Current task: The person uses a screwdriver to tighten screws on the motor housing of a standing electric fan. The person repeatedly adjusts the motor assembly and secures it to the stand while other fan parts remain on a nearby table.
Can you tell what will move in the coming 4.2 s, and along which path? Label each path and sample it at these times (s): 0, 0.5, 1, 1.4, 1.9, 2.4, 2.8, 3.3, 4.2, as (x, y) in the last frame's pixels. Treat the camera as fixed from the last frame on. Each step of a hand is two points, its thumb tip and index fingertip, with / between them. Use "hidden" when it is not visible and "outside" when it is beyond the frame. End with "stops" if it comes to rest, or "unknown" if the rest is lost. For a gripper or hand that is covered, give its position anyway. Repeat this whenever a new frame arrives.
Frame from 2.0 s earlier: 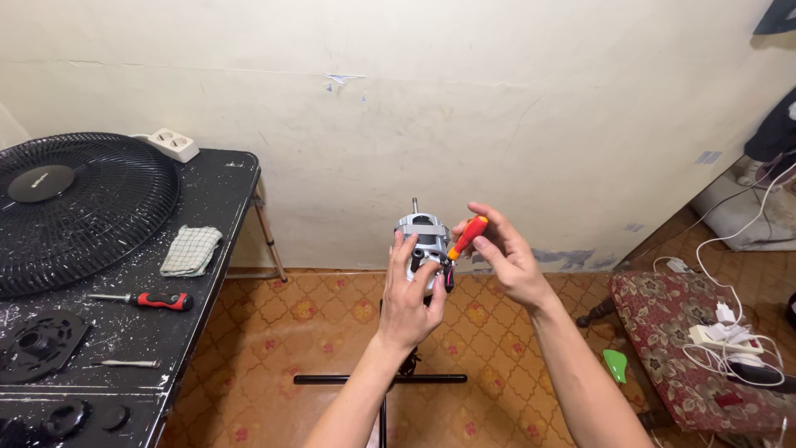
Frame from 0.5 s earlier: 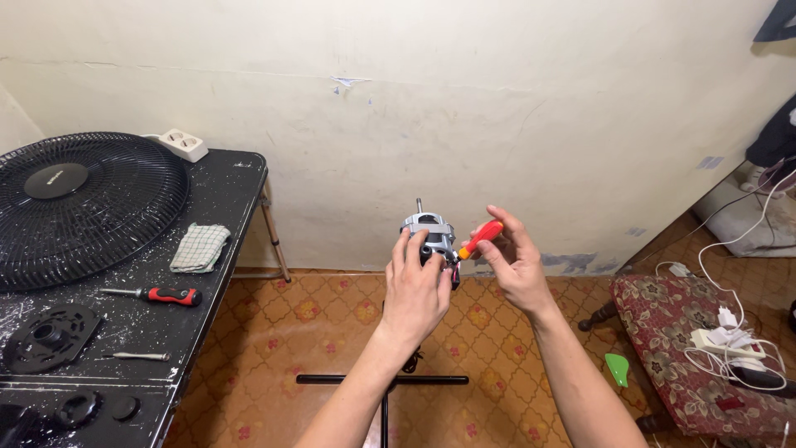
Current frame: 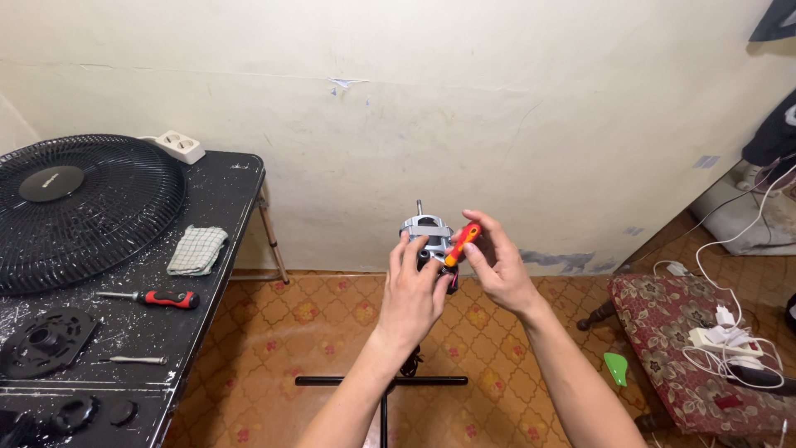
red and yellow screwdriver: (461, 245) (490, 265) (481, 264) (467, 252) (457, 263) (450, 257) (420, 278) (469, 283) (479, 288)
small silver screw: hidden hidden hidden hidden hidden hidden (384, 275) (370, 287) (420, 273)
left hand: (447, 278)/(440, 260) (449, 273)/(440, 266) (436, 250)/(438, 245) (432, 235)/(435, 225) (419, 236)/(424, 227) (388, 228)/(415, 219) (331, 236)/(395, 201) (310, 255)/(379, 215) (352, 238)/(428, 201)
right hand: (467, 247)/(467, 212) (488, 248)/(481, 230) (461, 262)/(462, 253) (442, 245)/(446, 237) (427, 249)/(437, 236) (418, 245)/(425, 231) (392, 284)/(393, 265) (449, 284)/(443, 281) (451, 284)/(442, 272)

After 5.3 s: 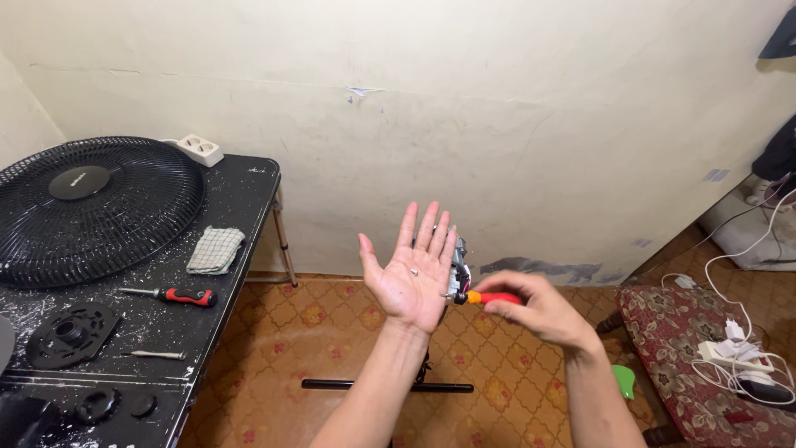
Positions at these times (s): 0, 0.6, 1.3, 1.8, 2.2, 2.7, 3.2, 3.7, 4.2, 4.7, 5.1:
red and yellow screwdriver: (488, 297) (481, 282) (425, 275) (373, 285) (341, 292) (335, 293) (338, 295) (345, 299) (359, 305) (429, 292) (523, 299)
left hand: (358, 234)/(417, 200) (360, 238)/(424, 205) (366, 242)/(398, 214) (340, 271)/(345, 269) (270, 300)/(276, 294) (108, 447)/(109, 442) outside outside outside outside/(121, 447) (100, 441)/(86, 430)
right hand: (490, 306)/(482, 295) (451, 293)/(452, 284) (397, 276)/(398, 267) (348, 277)/(351, 264) (317, 294)/(313, 282) (315, 295)/(308, 290) (319, 297)/(313, 294) (325, 301)/(319, 299) (339, 308)/(333, 306) (418, 306)/(405, 292) (531, 300)/(518, 287)

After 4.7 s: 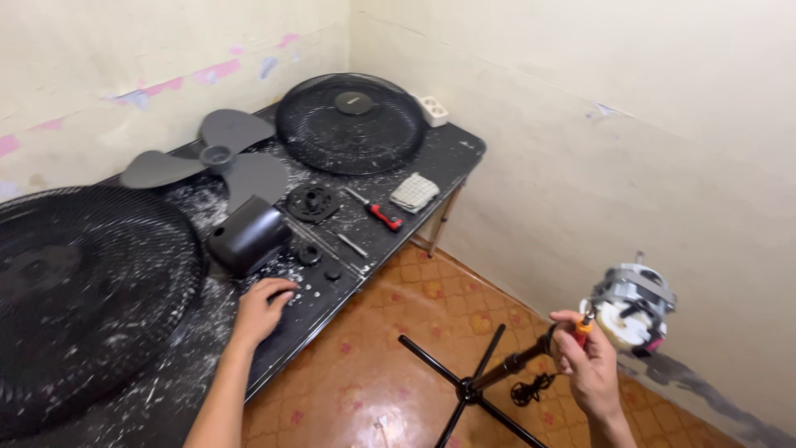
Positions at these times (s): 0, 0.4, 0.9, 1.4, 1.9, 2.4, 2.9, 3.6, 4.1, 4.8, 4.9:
red and yellow screwdriver: (582, 331) (681, 405) (665, 373) (639, 365) (641, 362) (637, 359) (644, 365) (649, 359) (645, 353) (647, 366) (646, 372)
silver fan motor on black stand: (633, 305) (633, 305) (633, 305) (646, 312) (645, 304) (642, 308) (641, 308) (649, 306) (650, 305) (646, 306) (644, 303)
left hand: (290, 294)/(292, 285) (295, 272)/(294, 259) (606, 365)/(609, 266) (616, 369)/(639, 287) (626, 359)/(650, 340) (637, 370)/(635, 337) (625, 357)/(644, 348) (609, 355)/(659, 334) (617, 351)/(646, 340) (617, 357)/(646, 341) (614, 359)/(640, 338)
right hand: (564, 336)/(557, 316) (693, 412)/(682, 391) (616, 369)/(655, 351) (617, 358)/(617, 350) (621, 361)/(618, 359) (614, 367)/(614, 355) (626, 363)/(621, 363) (625, 352)/(625, 347) (627, 357)/(626, 351) (629, 368)/(624, 355) (628, 367)/(625, 359)

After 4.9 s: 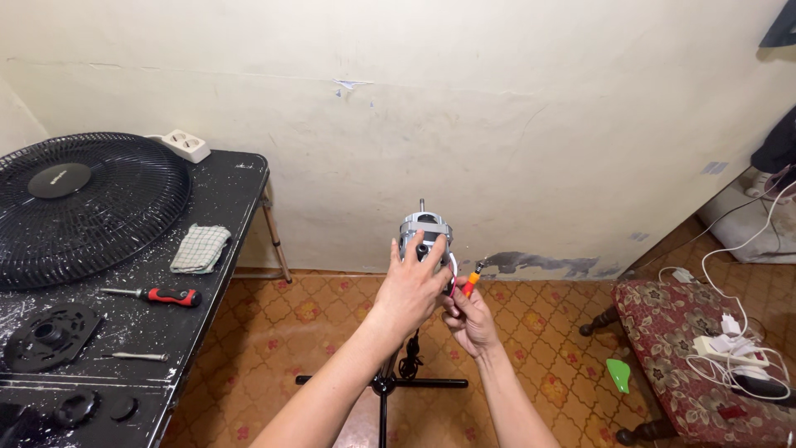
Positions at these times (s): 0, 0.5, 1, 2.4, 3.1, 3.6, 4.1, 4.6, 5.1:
red and yellow screwdriver: (471, 284) (468, 279) (471, 280) (463, 285) (456, 266) (448, 267) (451, 259) (465, 258) (483, 256)
silver fan motor on black stand: (425, 241) (428, 241) (432, 242) (423, 247) (422, 245) (412, 247) (409, 246) (407, 244) (429, 261)
left hand: (438, 296)/(445, 266) (438, 292)/(448, 273) (440, 292)/(446, 271) (439, 300)/(455, 270) (431, 292)/(436, 278) (408, 290)/(403, 279) (412, 289)/(405, 286) (387, 278)/(387, 272) (434, 301)/(427, 243)
right hand: (458, 289)/(454, 284) (460, 289)/(452, 280) (458, 289)/(456, 283) (449, 291)/(448, 280) (447, 274)/(440, 256) (435, 277)/(429, 258) (438, 267)/(435, 259) (449, 262)/(450, 255) (479, 261)/(470, 263)

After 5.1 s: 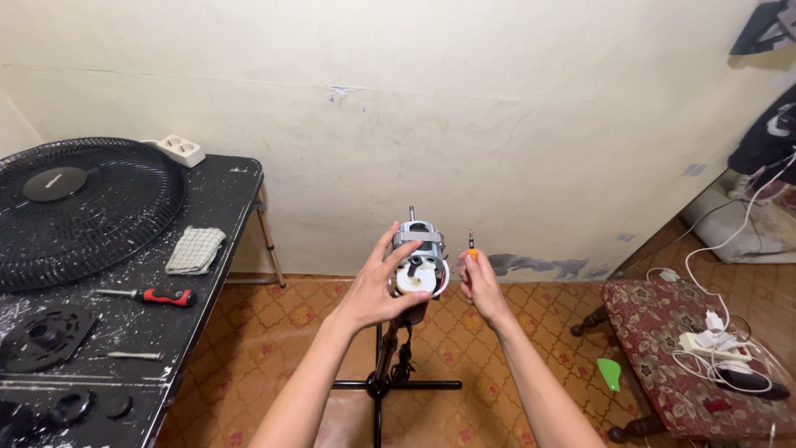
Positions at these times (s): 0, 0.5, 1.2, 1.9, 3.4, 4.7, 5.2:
red and yellow screwdriver: (473, 254) (446, 295) (431, 302) (435, 315) (446, 264) (449, 255) (446, 253)
silver fan motor on black stand: (419, 256) (401, 225) (395, 235) (435, 242) (460, 201) (456, 195) (454, 194)
left hand: (425, 296)/(418, 240) (408, 255)/(368, 212) (405, 271)/(368, 241) (442, 286)/(413, 221) (463, 226)/(463, 195) (457, 212)/(442, 218) (455, 212)/(443, 227)
right hand: (468, 259)/(460, 261) (443, 291)/(436, 299) (416, 304)/(418, 307) (438, 301)/(431, 291) (444, 266)/(444, 259) (447, 260)/(448, 253) (444, 257)/(442, 252)

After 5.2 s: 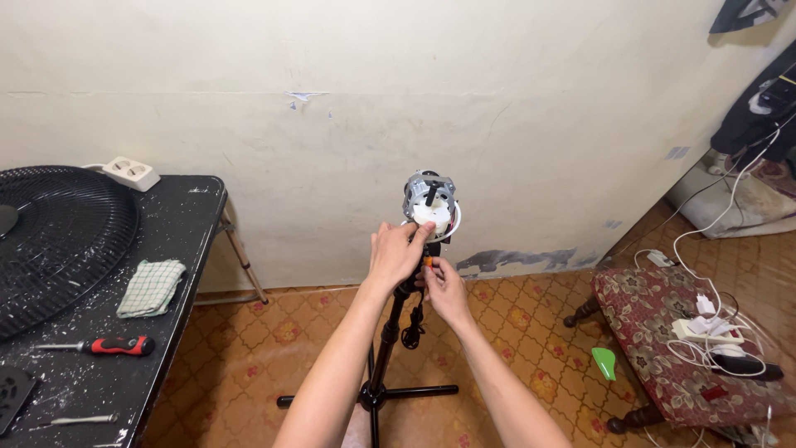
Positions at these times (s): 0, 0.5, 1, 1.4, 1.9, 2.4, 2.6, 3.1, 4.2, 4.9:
red and yellow screwdriver: (428, 264) (405, 291) (401, 293) (401, 293) (400, 293) (402, 294) (398, 297) (409, 310) (407, 317) (410, 317)
silver fan motor on black stand: (430, 205) (406, 233) (396, 235) (398, 234) (402, 231) (403, 235) (398, 238) (400, 252) (405, 258) (409, 256)
left hand: (432, 226)/(421, 240) (409, 267)/(405, 266) (391, 263)/(385, 274) (387, 260)/(383, 271) (393, 258)/(387, 271) (394, 261)/(388, 267) (392, 268)/(386, 272) (394, 301)/(389, 289) (394, 306)/(395, 294) (398, 303)/(398, 293)
right hand: (427, 269)/(424, 263) (398, 294)/(401, 289) (396, 297)/(403, 293) (396, 298)/(404, 292) (393, 298)/(401, 297) (397, 298)/(404, 296) (393, 302)/(400, 302) (402, 314)/(407, 299) (405, 321)/(407, 313) (409, 319)/(409, 309)

